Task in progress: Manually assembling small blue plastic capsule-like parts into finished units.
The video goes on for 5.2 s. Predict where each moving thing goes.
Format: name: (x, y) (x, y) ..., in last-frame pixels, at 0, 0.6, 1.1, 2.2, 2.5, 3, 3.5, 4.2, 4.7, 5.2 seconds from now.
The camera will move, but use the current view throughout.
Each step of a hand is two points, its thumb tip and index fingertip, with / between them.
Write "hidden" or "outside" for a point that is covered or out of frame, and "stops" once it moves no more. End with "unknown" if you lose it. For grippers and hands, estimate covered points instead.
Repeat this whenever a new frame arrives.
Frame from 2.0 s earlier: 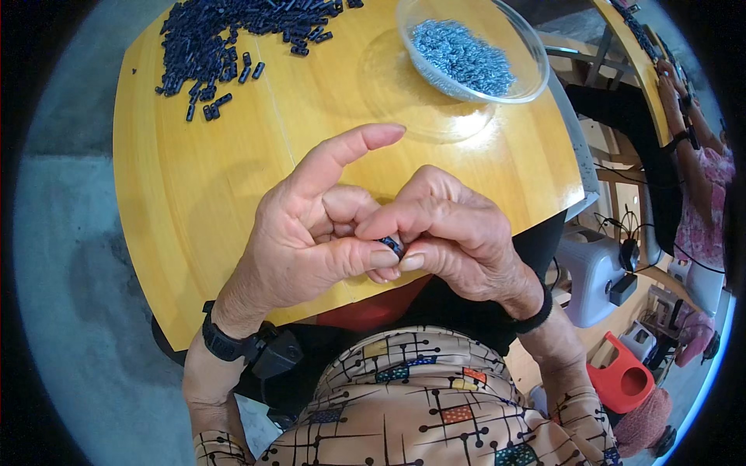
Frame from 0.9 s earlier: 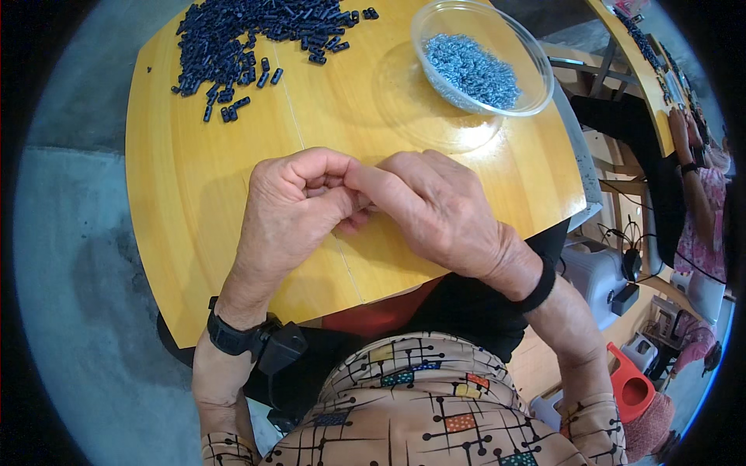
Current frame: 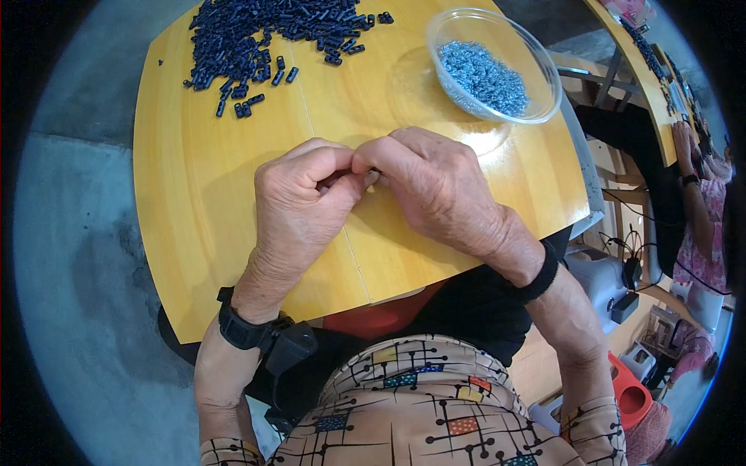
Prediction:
left hand: (364, 176)/(362, 167) (371, 176)/(367, 168) (379, 178)/(371, 172) (387, 191)/(383, 181) (382, 186)/(376, 178) (378, 187)/(373, 176) (375, 190)/(369, 183) (375, 188)/(368, 180) (380, 187)/(366, 177) (378, 187)/(382, 190)
right hand: (383, 182)/(371, 168) (370, 167)/(380, 153) (381, 181)/(382, 165) (388, 192)/(385, 167) (389, 183)/(386, 162) (368, 152)/(345, 96) (363, 160)/(337, 102) (355, 172)/(324, 120) (354, 170)/(328, 127) (388, 215)/(367, 168)

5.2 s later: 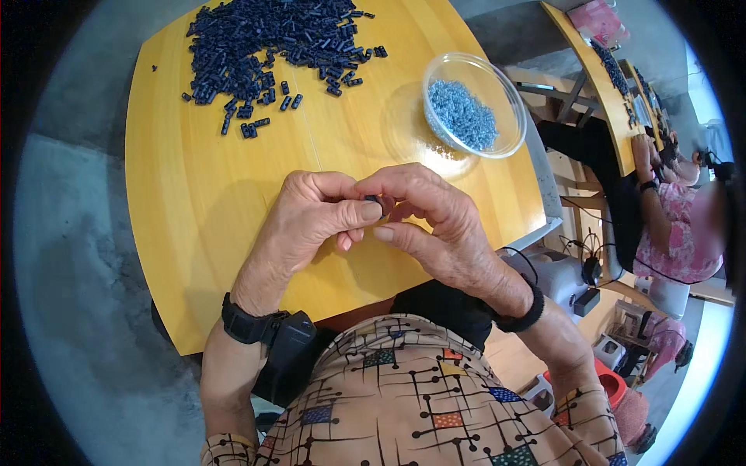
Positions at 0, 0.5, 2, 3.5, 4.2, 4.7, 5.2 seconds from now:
dark blue plastic capsule part: (374, 203) (386, 212) (387, 200) hidden hidden hidden hidden
left hand: (376, 207)/(377, 208) (376, 199)/(381, 214) (370, 197)/(375, 204) (261, 134)/(259, 121) (273, 129)/(271, 113) (299, 134)/(298, 129) (301, 141)/(303, 141)
right hand: (384, 229)/(369, 192) (382, 232)/(378, 198) (387, 211)/(395, 205) (505, 177)/(507, 150) (451, 118)/(450, 103) (459, 105)/(474, 100) (474, 90)/(469, 95)

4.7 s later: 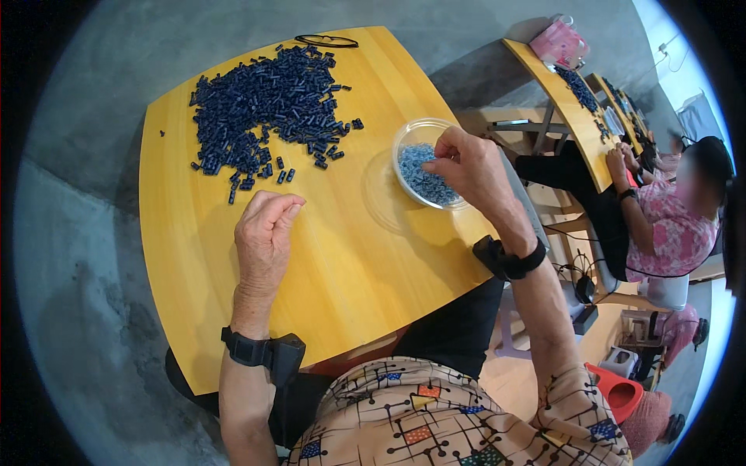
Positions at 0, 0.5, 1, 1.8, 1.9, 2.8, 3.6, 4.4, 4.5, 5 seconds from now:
dark blue plastic capsule part: hidden hidden hidden hidden hidden (374, 219) (383, 238) (386, 233) (386, 234) (376, 223)
small metal spring: hidden hidden hidden hidden hidden (405, 221) (395, 236) stops
left hand: (296, 205)/(295, 201) (297, 210)/(299, 210) (345, 223)/(347, 217) (380, 229)/(381, 227) (381, 228)/(380, 227) (377, 225)/(378, 212) (388, 243)/(382, 234) (387, 242)/(382, 226) (382, 242)/(380, 226) (375, 232)/(374, 220)
right hand: (429, 166)/(441, 159) (439, 151)/(435, 156) (448, 163)/(437, 158) (432, 178)/(427, 167) (428, 176)/(423, 165) (419, 212)/(411, 217) (407, 229)/(397, 226) stops

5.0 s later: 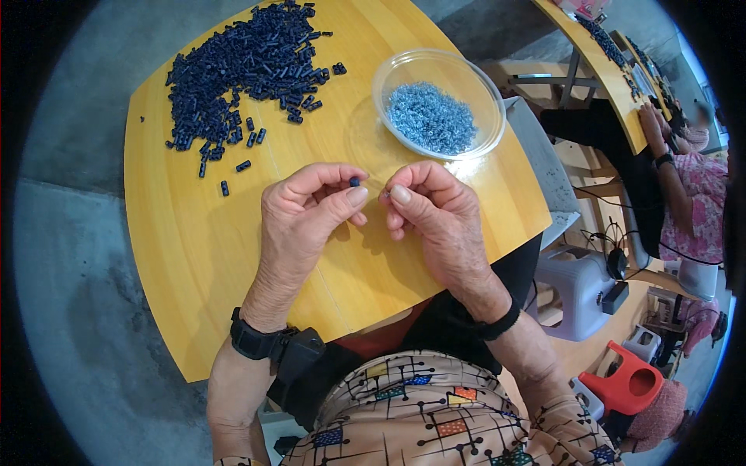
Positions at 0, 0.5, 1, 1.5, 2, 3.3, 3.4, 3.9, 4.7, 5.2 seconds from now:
dark blue plastic capsule part: (354, 182) (362, 190) (373, 194) (369, 191) (375, 195) (372, 195) (376, 194) (387, 215) (396, 224) (398, 223)
small metal spring: (385, 193) (385, 196) (392, 195) (402, 206) (401, 205) hidden hidden hidden hidden hidden
left hand: (359, 194)/(359, 179) (348, 187)/(357, 173) (359, 196)/(364, 181) (360, 195)/(365, 180) (365, 200)/(372, 184) (371, 202)/(371, 186) (373, 203)/(374, 187) (379, 220)/(387, 207) (387, 229)/(393, 217) (388, 228)/(394, 216)
right hand: (397, 186)/(391, 186) (398, 190)/(390, 188) (407, 190)/(396, 184) (413, 197)/(402, 193) (410, 197)/(403, 189) (390, 199)/(383, 184) (394, 198)/(389, 179) (405, 216)/(399, 184) (410, 220)/(396, 194) (413, 217)/(401, 196)

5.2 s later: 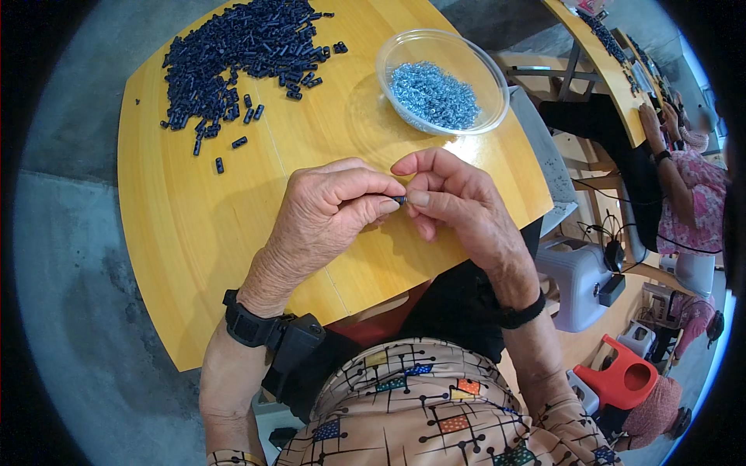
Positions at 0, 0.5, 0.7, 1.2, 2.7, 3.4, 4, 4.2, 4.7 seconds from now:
left hand: (388, 206)/(394, 193) (388, 205)/(396, 191) (387, 201)/(394, 191) (384, 195)/(394, 186) (386, 198)/(394, 189) (385, 194)/(395, 191) (382, 190)/(393, 187) (385, 195)/(395, 190) (387, 197)/(392, 190)

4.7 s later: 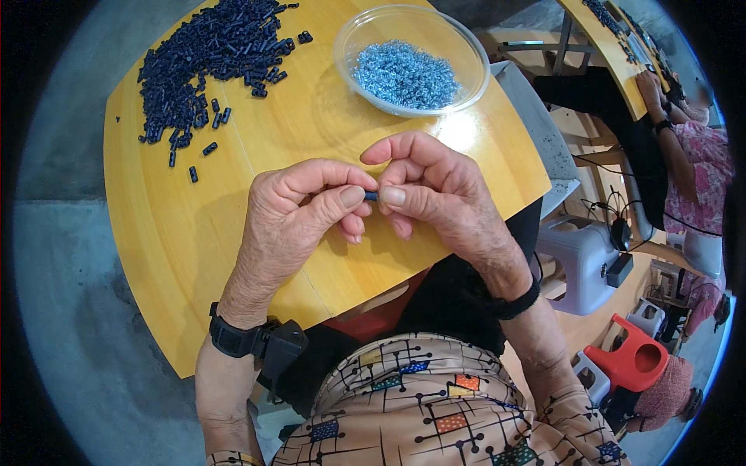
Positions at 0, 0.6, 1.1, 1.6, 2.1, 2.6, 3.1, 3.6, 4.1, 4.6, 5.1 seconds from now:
dark blue plastic capsule part: (369, 196) (373, 197) (370, 192) (365, 179) (368, 182) (366, 185) (365, 182) (369, 185) stops
left hand: (358, 191)/(366, 182) (362, 193)/(370, 186) (359, 190)/(365, 182) (353, 185)/(355, 168) (353, 188)/(355, 171) (353, 190)/(354, 173) (353, 190)/(350, 173) (356, 192)/(354, 180) stops
right hand: (385, 188)/(372, 160) (384, 194)/(368, 167) (380, 189)/(373, 165) (383, 181)/(379, 174) (384, 180)/(383, 176) (379, 181)/(379, 178) (379, 186)/(380, 172) (381, 188)/(385, 180) (381, 190)/(385, 183) (378, 193)/(381, 187) (385, 187)/(386, 181)

